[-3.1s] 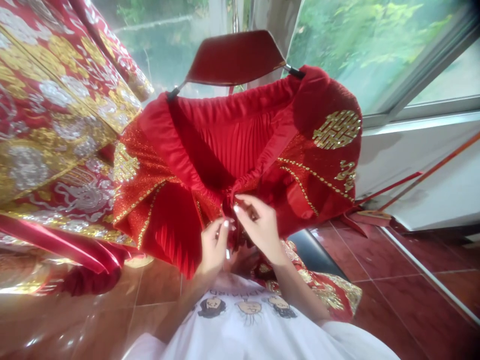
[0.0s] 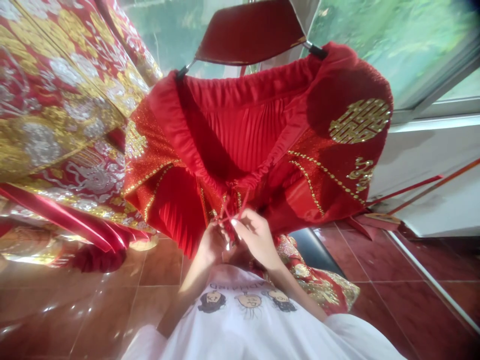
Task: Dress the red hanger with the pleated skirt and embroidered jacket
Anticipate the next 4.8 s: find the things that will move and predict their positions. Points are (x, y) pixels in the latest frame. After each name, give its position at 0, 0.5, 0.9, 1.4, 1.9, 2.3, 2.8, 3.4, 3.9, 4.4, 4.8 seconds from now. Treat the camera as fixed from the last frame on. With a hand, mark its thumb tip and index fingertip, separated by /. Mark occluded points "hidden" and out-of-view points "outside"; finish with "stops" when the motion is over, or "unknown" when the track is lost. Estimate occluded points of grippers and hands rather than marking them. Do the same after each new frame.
right hand: (231, 221)/(236, 227) (233, 220)/(238, 227) (245, 215)/(243, 210) (308, 150)/(304, 156) (264, 153)/(254, 143) (265, 150)/(257, 154) (334, 94)/(334, 96) (276, 143)/(274, 47) (250, 119)/(236, 67) (254, 122)/(244, 92) (271, 115)/(275, 50)

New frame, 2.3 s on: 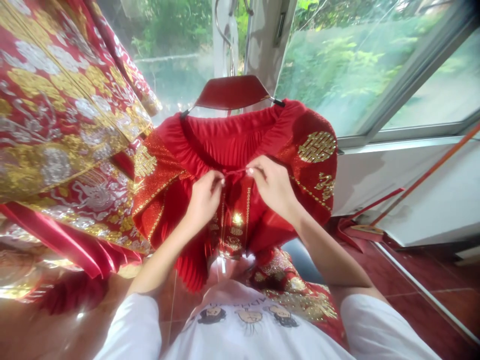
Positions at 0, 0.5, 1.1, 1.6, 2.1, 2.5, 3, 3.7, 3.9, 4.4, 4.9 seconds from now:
red pleated skirt: (235, 195) (234, 190) (231, 196) (230, 196) (232, 196) (233, 193) (234, 193) (232, 195) (233, 195) (231, 193) (235, 185)
left hand: (221, 181)/(225, 181) (193, 141)/(179, 139) (200, 137)/(204, 142) (228, 152)/(229, 154) (223, 157)/(224, 156) (215, 154)/(213, 154) (211, 148)/(205, 143) (207, 150)/(200, 148) (205, 153)/(199, 150) (181, 127)/(176, 129) (170, 112)/(149, 138)
right hand: (252, 169)/(245, 172) (294, 130)/(294, 132) (256, 164)/(250, 103) (238, 146)/(226, 114) (241, 148)/(232, 127) (253, 143)/(251, 104) (253, 137)/(255, 109) (249, 133)/(253, 126) (257, 132)/(256, 130) (296, 121)/(293, 114) (295, 94)/(299, 112)

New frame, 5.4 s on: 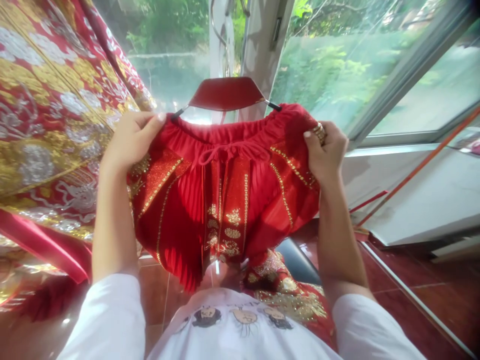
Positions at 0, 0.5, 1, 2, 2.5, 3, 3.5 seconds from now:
red pleated skirt: (227, 188) (229, 193) (227, 198) (231, 192) stops
left hand: (166, 114)/(142, 138) (191, 140)/(188, 124) (227, 149)/(227, 159) (210, 155)/(211, 154) (218, 139)/(217, 132) (206, 145)/(202, 149) (203, 158)/(203, 151)
right hand: (305, 134)/(305, 133) (323, 126)/(325, 127) (229, 157)/(230, 163) (257, 159)/(258, 162) (267, 127)/(267, 132) (264, 131)/(271, 134) (264, 161)/(273, 152)

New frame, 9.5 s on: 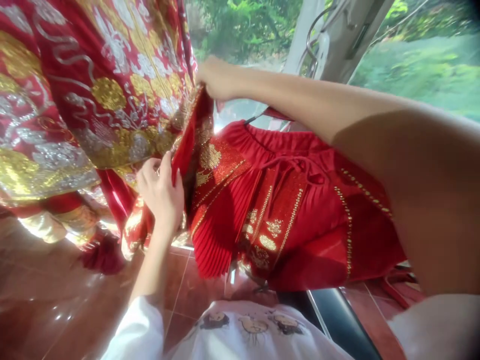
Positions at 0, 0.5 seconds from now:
red and gold embroidered jacket: (184, 155) (207, 129)
left hand: (175, 172)/(167, 152) (183, 119)/(184, 113)
right hand: (212, 85)/(217, 90) (265, 86)/(271, 95)

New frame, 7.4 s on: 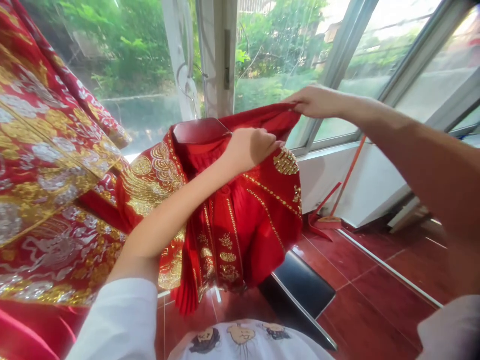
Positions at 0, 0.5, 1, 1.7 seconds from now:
left hand: (279, 143)/(265, 151) (266, 139)/(254, 141) (272, 141)/(259, 143) (268, 141)/(261, 143)
right hand: (293, 107)/(279, 111) (299, 117)/(292, 117) (299, 129)/(290, 128) (305, 131)/(293, 131)

